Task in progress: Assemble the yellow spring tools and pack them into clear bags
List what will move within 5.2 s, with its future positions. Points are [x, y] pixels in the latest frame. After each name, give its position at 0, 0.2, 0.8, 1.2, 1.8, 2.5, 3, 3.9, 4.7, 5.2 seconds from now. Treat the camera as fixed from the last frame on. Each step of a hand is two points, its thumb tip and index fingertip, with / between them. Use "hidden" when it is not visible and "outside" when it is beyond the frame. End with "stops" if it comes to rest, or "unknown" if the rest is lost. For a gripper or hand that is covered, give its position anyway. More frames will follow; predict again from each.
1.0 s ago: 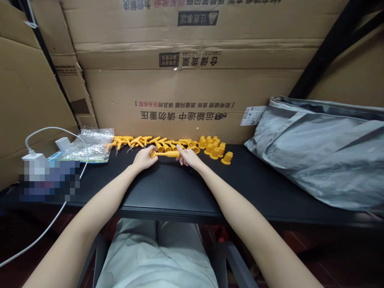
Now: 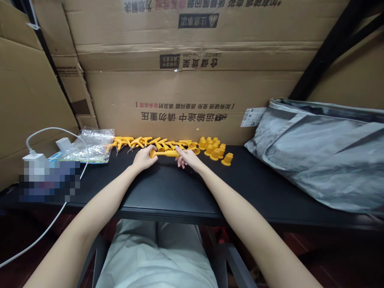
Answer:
yellow T-handle corkscrew: [156, 153] [156, 153] [156, 153] [156, 153] [157, 154] [157, 154] [174, 138] [179, 142] stops
yellow plastic cap: [172, 153] [172, 153] [170, 153] [170, 153] [171, 154] [171, 154] [189, 141] [188, 145] stops
yellow plastic cap: [215, 154] [215, 154] [215, 154] [215, 154] [215, 154] [215, 154] [215, 154] [215, 154] [207, 156] [203, 157]
left hand: [155, 157]/[157, 152] [155, 157]/[156, 151] [157, 157]/[156, 151] [157, 157]/[156, 151] [158, 157]/[157, 152] [158, 158]/[157, 152] [160, 155]/[158, 141] [158, 156]/[160, 148] [157, 156]/[160, 153] [153, 153]/[155, 154]
right hand: [174, 145]/[176, 160] [175, 146]/[173, 155] [172, 156]/[170, 149] [172, 151]/[171, 154] [175, 145]/[175, 160] [176, 145]/[175, 160] [191, 138]/[188, 142] [184, 149]/[186, 142] [211, 150]/[214, 146] [197, 151]/[201, 148]

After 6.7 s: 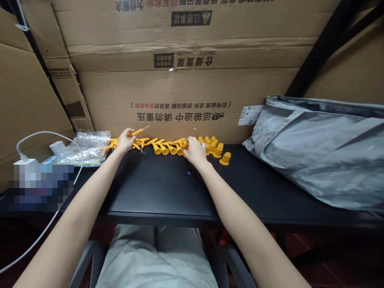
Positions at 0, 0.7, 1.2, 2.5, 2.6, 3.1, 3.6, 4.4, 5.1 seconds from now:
yellow T-handle corkscrew: [129, 141] [152, 151] [154, 153] [153, 153] [153, 152] [153, 154] [153, 153] [174, 141] [173, 140]
yellow plastic cap: [185, 146] [175, 150] [169, 152] [167, 152] [167, 152] [168, 152] [168, 152] hidden hidden
right hand: [186, 147]/[186, 143] [179, 152]/[175, 147] [172, 155]/[168, 147] [170, 148]/[175, 157] [171, 148]/[174, 157] [171, 149]/[171, 153] [171, 151]/[172, 149] [180, 149]/[173, 145] [176, 154]/[174, 137]

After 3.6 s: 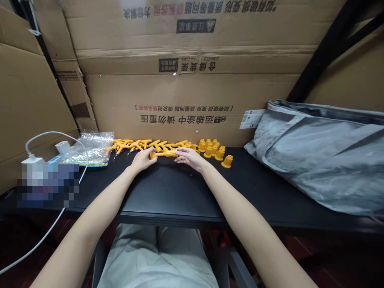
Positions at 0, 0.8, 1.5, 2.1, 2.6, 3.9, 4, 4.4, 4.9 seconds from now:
yellow T-handle corkscrew: [157, 154] [177, 143] [176, 142] [176, 142] hidden hidden hidden hidden hidden
yellow T-handle corkscrew: hidden hidden hidden hidden hidden [115, 147] [115, 147] [127, 141] [148, 141]
yellow plastic cap: [227, 162] [227, 162] [227, 162] [215, 160] [206, 159] [199, 159] [200, 159] [199, 160] [189, 161]
left hand: [156, 157]/[157, 152] [154, 156]/[156, 150] [155, 156]/[157, 151] [155, 157]/[158, 152] [155, 156]/[158, 152] [123, 153]/[125, 150] [122, 152]/[123, 148] [129, 147]/[128, 143] [143, 143]/[144, 140]
right hand: [174, 152]/[175, 150] [182, 151]/[176, 147] [178, 156]/[177, 139] [215, 153]/[221, 149] [203, 153]/[203, 145] [198, 153]/[202, 150] [198, 153]/[202, 150] [196, 156]/[200, 153] [187, 162]/[191, 160]

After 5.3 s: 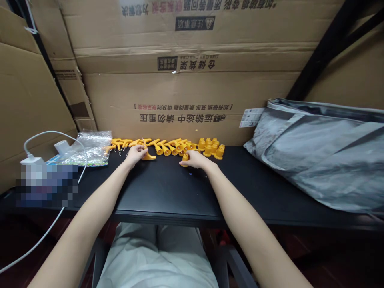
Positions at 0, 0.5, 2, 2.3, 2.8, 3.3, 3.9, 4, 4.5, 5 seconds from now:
yellow T-handle corkscrew: [147, 155] [149, 155] [157, 153] stops
yellow plastic cap: [185, 159] [181, 157] [173, 154] [174, 155] [172, 155] [172, 154] stops
left hand: [151, 149]/[147, 150] [151, 155]/[151, 155] [157, 156]/[158, 151] [157, 158]/[158, 154] [155, 158]/[156, 154] [154, 158]/[155, 154] [154, 156]/[155, 151] [154, 155]/[156, 150] [154, 156]/[155, 150] [158, 157]/[155, 151]
right hand: [181, 163]/[186, 161] [178, 162]/[181, 157] [174, 158]/[170, 152] [175, 158]/[170, 152] [175, 159]/[169, 148] [174, 159]/[174, 150] [173, 151]/[178, 158] [174, 148]/[178, 158] [176, 144]/[173, 153] [171, 156]/[171, 149]

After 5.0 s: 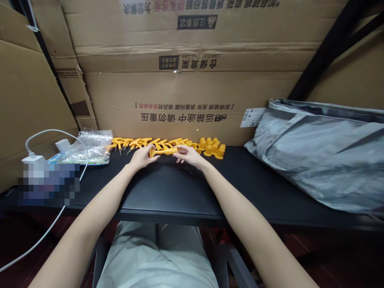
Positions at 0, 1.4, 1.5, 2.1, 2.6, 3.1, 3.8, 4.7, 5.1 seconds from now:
yellow T-handle corkscrew: [157, 152] [169, 139] [169, 139] [169, 141] hidden hidden hidden hidden hidden
yellow plastic cap: [171, 150] [179, 143] hidden hidden hidden hidden hidden hidden hidden
yellow T-handle corkscrew: hidden hidden hidden hidden hidden hidden [130, 143] [137, 134] [146, 145]
yellow plastic cap: [219, 154] [219, 154] [219, 154] [219, 154] [207, 158] [195, 162] [173, 160] [171, 160] [175, 154]
left hand: [159, 156]/[155, 150] [157, 158]/[159, 148] [157, 158]/[159, 148] [156, 158]/[159, 150] [156, 159]/[158, 159] [151, 154]/[153, 155] [135, 151]/[140, 144] [141, 136]/[137, 135] [147, 152]/[145, 145]
right hand: [172, 155]/[172, 148] [179, 147]/[172, 141] [177, 147]/[170, 142] [183, 147]/[180, 135] [211, 152]/[214, 147] [191, 157]/[193, 158] [168, 165]/[172, 163] [167, 165]/[171, 163] [174, 158]/[173, 152]

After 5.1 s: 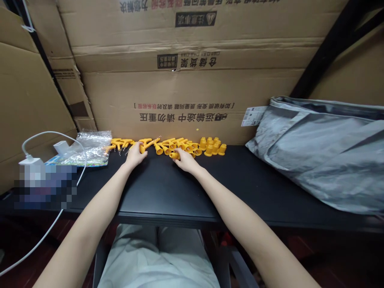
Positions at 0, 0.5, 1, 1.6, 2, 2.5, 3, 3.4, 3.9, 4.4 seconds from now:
yellow T-handle corkscrew: [146, 146] [149, 155] [151, 156] [154, 154] stops
left hand: [146, 153]/[144, 146] [148, 160]/[149, 154] [149, 160]/[151, 153] [153, 158]/[155, 152] stops
right hand: [174, 159]/[172, 152] [178, 158]/[176, 154] [177, 157]/[176, 152] [174, 158]/[172, 150] [170, 156]/[174, 158] [174, 144]/[176, 161] [172, 151]/[171, 149] [171, 156]/[170, 150] [170, 156]/[170, 151] [170, 155]/[170, 154]

